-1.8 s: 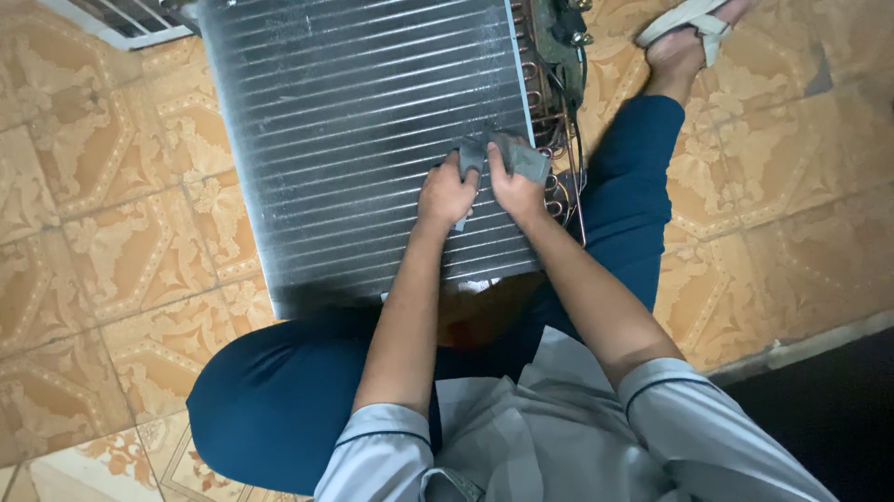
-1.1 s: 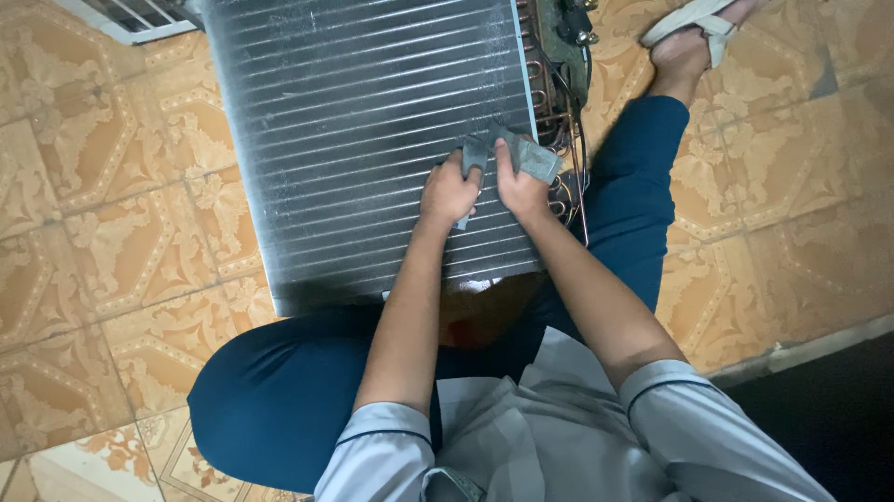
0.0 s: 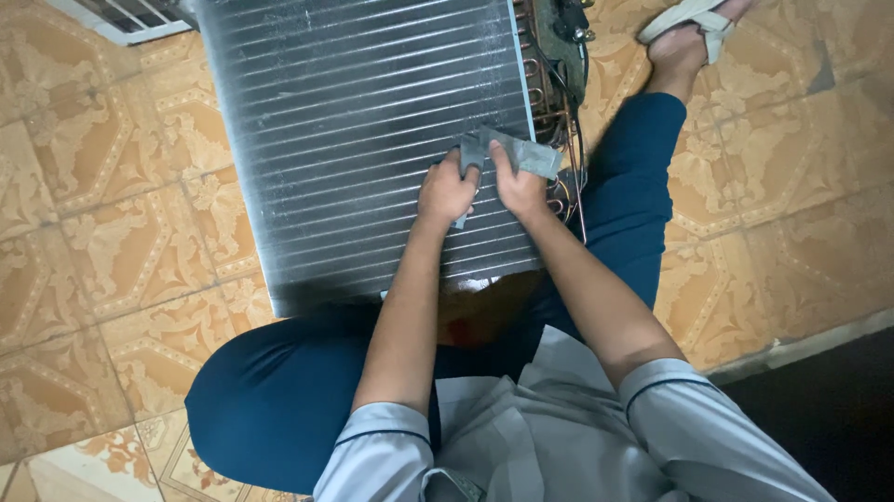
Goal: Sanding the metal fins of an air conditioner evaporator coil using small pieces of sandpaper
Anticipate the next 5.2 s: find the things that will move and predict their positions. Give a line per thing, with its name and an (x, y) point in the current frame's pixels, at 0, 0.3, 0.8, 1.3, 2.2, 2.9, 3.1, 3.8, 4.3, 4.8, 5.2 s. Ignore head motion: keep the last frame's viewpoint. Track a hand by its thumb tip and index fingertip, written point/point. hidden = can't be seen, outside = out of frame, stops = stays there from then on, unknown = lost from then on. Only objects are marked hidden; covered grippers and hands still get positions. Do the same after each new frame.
narrow gray sandpaper piece: (471, 155) (471, 153) (471, 154) (470, 153) (452, 144) (488, 141) (507, 156) (475, 151) stops
wide gray sandpaper piece: (524, 153) (533, 150) (528, 151) (525, 152) (542, 134) (558, 138) (576, 157) (554, 151) (537, 155) stops
left hand: (475, 173)/(470, 172) (475, 172)/(471, 172) (474, 173)/(471, 174) (472, 173)/(471, 171) (475, 164)/(471, 158) (482, 153)/(486, 150) (505, 162)/(505, 159) (481, 163)/(476, 161) (483, 168)/(471, 160) (484, 168)/(472, 161) (489, 174)/(473, 160)
right hand: (497, 145)/(495, 157) (504, 140)/(503, 147) (499, 143)/(498, 156) (498, 144)/(497, 154) (504, 128)/(511, 139) (525, 132)/(531, 131) (537, 144)/(563, 143) (528, 136)/(514, 163) (510, 147)/(509, 155) (508, 147)/(506, 156) (509, 146)/(504, 161)

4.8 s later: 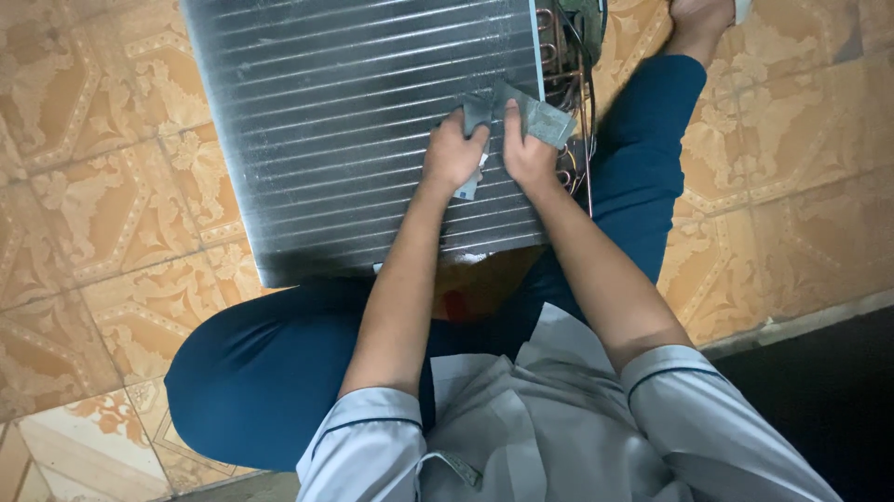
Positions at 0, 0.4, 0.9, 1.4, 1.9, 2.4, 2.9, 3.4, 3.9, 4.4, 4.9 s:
right hand: (510, 108)/(507, 117) (510, 106)/(504, 122) (508, 104)/(502, 125) (505, 106)/(503, 126) (508, 105)/(504, 133) (507, 107)/(504, 126) (509, 109)/(504, 139) (514, 107)/(506, 136) (511, 108)/(504, 137) (515, 102)/(507, 118) (510, 105)/(503, 117)

